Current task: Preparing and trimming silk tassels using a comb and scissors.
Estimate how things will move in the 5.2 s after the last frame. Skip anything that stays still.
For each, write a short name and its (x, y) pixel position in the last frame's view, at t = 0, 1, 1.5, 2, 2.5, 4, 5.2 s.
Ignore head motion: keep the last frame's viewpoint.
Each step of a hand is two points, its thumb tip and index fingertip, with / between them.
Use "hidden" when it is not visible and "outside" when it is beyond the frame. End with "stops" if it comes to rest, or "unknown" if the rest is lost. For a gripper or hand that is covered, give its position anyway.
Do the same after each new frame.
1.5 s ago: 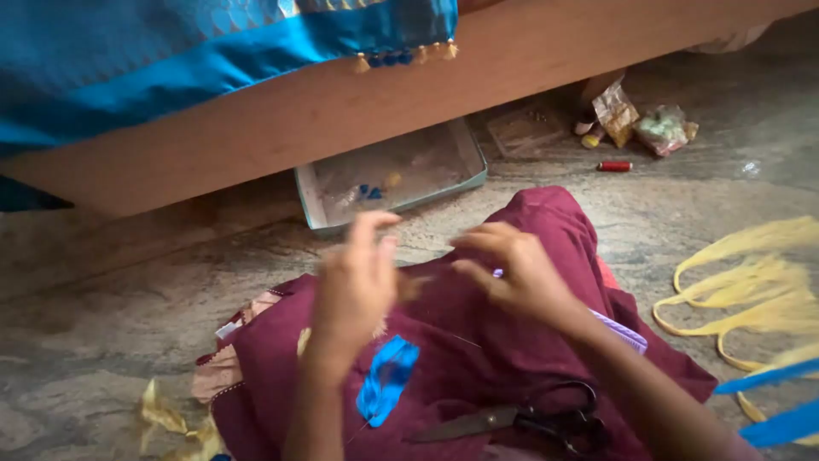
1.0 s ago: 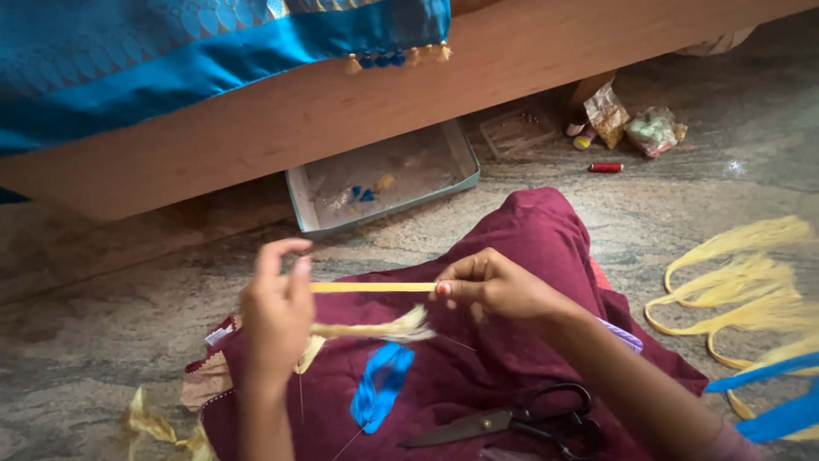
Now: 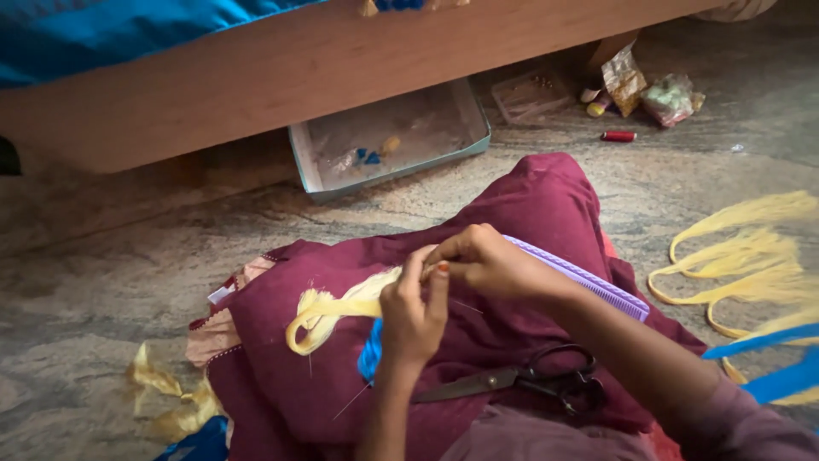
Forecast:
yellow silk thread bundle: (346, 309) (499, 240) (457, 224) (441, 178) (443, 186) (441, 206) (429, 201)
thin yellow silk strand: hidden hidden hidden hidden (451, 128) (445, 130) (466, 226)
left hand: (442, 263)/(438, 247) (544, 337)/(555, 350) (420, 115)/(463, 75) (426, 64)/(458, 43) (421, 71)/(478, 62) (400, 78)/(451, 72) (375, 51)/(455, 91)
right hand: (439, 270)/(428, 265) (482, 128)/(483, 124) (476, 117)/(466, 110) (461, 151)/(439, 138) (476, 147)/(459, 144) (469, 153)/(452, 166) (557, 352)/(500, 333)

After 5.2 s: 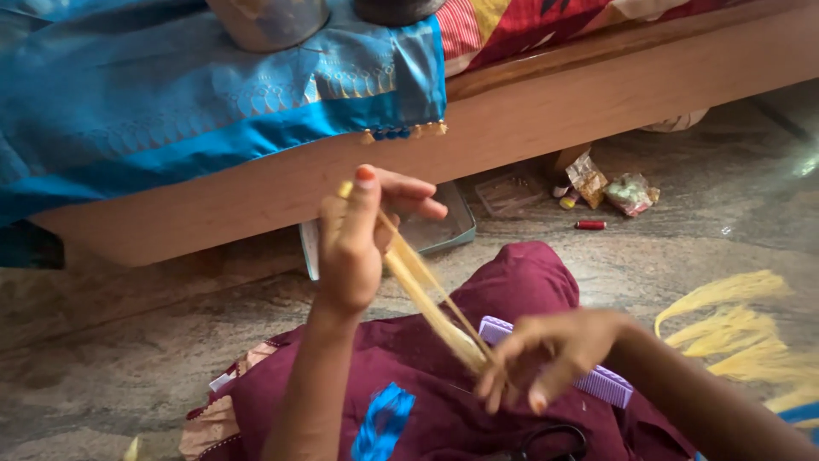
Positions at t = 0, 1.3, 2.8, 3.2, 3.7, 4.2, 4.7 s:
yellow silk thread bundle: (409, 275) (328, 258) hidden hidden hidden hidden (400, 303)
thin yellow silk strand: (442, 295) (419, 284) outside outside outside hidden hidden
left hand: (367, 173)/(426, 195) (219, 216)/(277, 210) unknown
right hand: (529, 404)/(481, 392) (538, 335)/(531, 340) outside outside outside outside (504, 290)/(493, 281)

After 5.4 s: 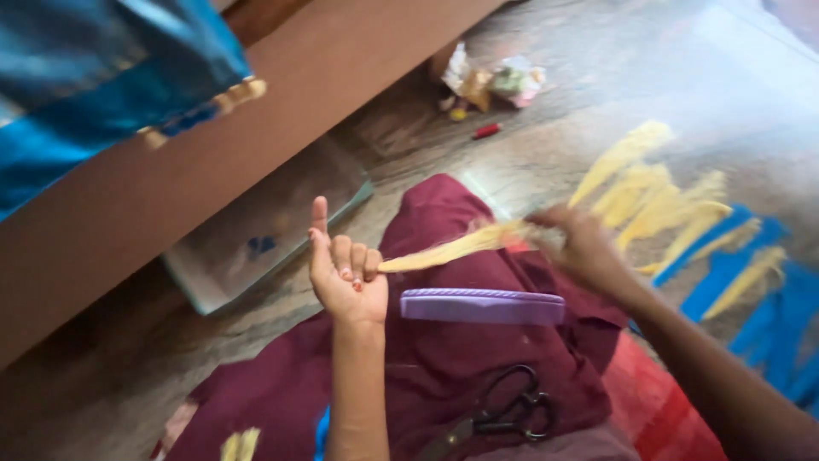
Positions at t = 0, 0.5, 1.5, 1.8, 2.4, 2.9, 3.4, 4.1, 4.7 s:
yellow silk thread bundle: (429, 257) (423, 257) (397, 286) (394, 294) (382, 293) (403, 355) (324, 371) (414, 250) (412, 259)
purple plastic comb: (482, 306) (459, 254) (526, 218) (526, 203) (493, 344) (451, 385) (451, 385) (451, 385) (442, 387)
left hand: (307, 232)/(320, 201) (314, 246)/(331, 230) (278, 309)/(299, 300) (271, 322)/(291, 312) (260, 311)/(279, 298) (395, 333)/(396, 343) (314, 282)/(259, 274) (351, 245)/(347, 227) (361, 260)/(357, 245)
right hand: (527, 245)/(529, 220) (514, 296)/(514, 283) (536, 252)/(538, 243) (536, 253)/(537, 242) (539, 313)/(528, 305) (354, 280)/(339, 270) (304, 299)/(285, 299) (498, 225)/(495, 224) (489, 347)/(474, 339)

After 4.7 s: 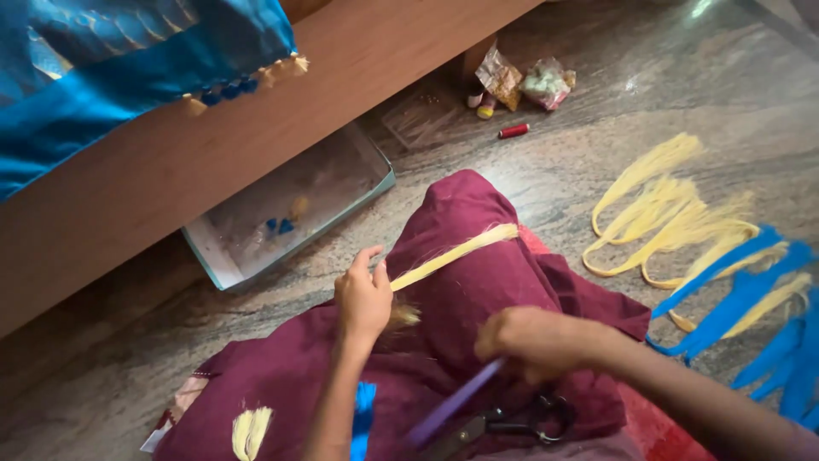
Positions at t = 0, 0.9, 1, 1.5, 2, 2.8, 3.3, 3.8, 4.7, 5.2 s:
yellow silk thread bundle: (433, 265) (420, 277) (419, 275) (405, 283) (388, 323) (410, 261) (413, 272) (407, 275) (378, 296) (347, 310)
purple plastic comb: (461, 398) (496, 254) (531, 225) (520, 281) (497, 355) (497, 355) (438, 303) (520, 193) (462, 348) (462, 348)
left hand: (382, 263)/(378, 247) (362, 289)/(343, 266) (358, 293)/(339, 268) (352, 293)/(331, 266) (328, 258)/(315, 238) (334, 267)/(321, 251) (358, 291)/(346, 277) (362, 298)/(349, 282) (346, 268)/(337, 247) (282, 308)/(267, 291)
right hand: (506, 361)/(492, 351) (546, 257)/(542, 242) (547, 258)/(544, 248) (549, 296)/(544, 291) (372, 310)/(356, 299) (520, 207)/(515, 197) (475, 317)/(451, 298) (533, 216)/(536, 212) (397, 301)/(395, 304) (451, 267)/(444, 269)

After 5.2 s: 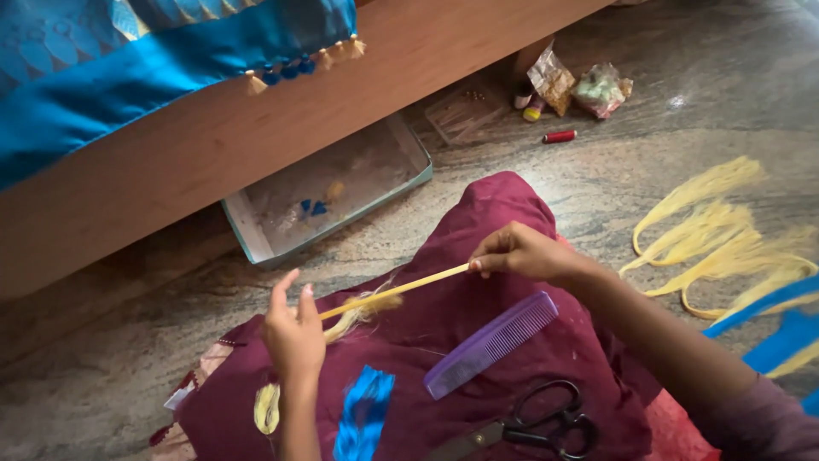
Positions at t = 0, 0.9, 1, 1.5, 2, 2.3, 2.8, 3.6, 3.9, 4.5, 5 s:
yellow silk thread bundle: (371, 298) (296, 397) (298, 399) (302, 404) (296, 407) (301, 403) (300, 399) (297, 393) stops
sewing needle with thread loop: (433, 351) (433, 351) (433, 351) (433, 351) (428, 346) (415, 331) (390, 304) (383, 286) (374, 286) (385, 293) (385, 294)
left hand: (308, 289)/(295, 271) (362, 319)/(365, 301) (380, 314)/(387, 300) (399, 339)/(389, 329) (380, 326)/(378, 317) (375, 315)/(378, 305) (376, 309)/(380, 305) (373, 305)/(378, 302) (374, 309)/(379, 306) (374, 301)/(377, 300) (372, 300)/(374, 299)
right hand: (478, 267)/(470, 268) (389, 331)/(384, 329) (395, 323)/(390, 319) (403, 329)/(397, 330) (446, 342)/(450, 342) (434, 304)/(433, 301) (399, 301)/(388, 294) (399, 283)/(396, 280) (394, 298)/(390, 291) (400, 291)/(400, 292) (399, 291)/(402, 294)

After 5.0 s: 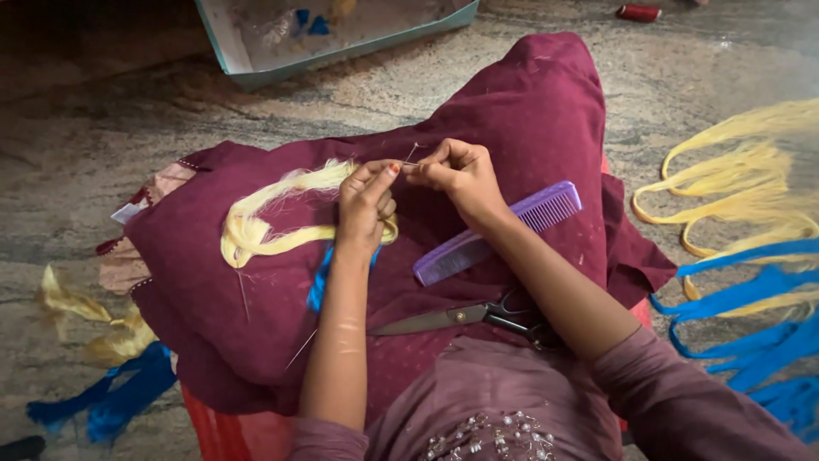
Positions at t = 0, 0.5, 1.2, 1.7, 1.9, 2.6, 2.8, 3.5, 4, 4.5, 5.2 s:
sewing needle with thread loop: (409, 164) (409, 165) (407, 168) (411, 174) (407, 174) (400, 179) (405, 183) (418, 212) (426, 230) (418, 228) (437, 217)
left hand: (391, 168)/(394, 167) (392, 171)/(395, 168) (393, 170)/(396, 170) (389, 170)/(394, 167) (386, 168)/(391, 165) (382, 168)/(389, 166) (390, 174)/(396, 173) (403, 185)/(407, 185) (414, 190)/(415, 186) (398, 187)/(399, 190) (416, 167)/(411, 168)
right hand: (427, 164)/(431, 168) (428, 164)/(434, 170) (428, 163)/(437, 173) (421, 176)/(429, 187) (415, 179)/(425, 189) (407, 187)/(410, 190) (408, 183)/(410, 165) (420, 183)/(420, 177) (421, 185)/(416, 192) (415, 190)/(408, 181) (423, 163)/(418, 173)

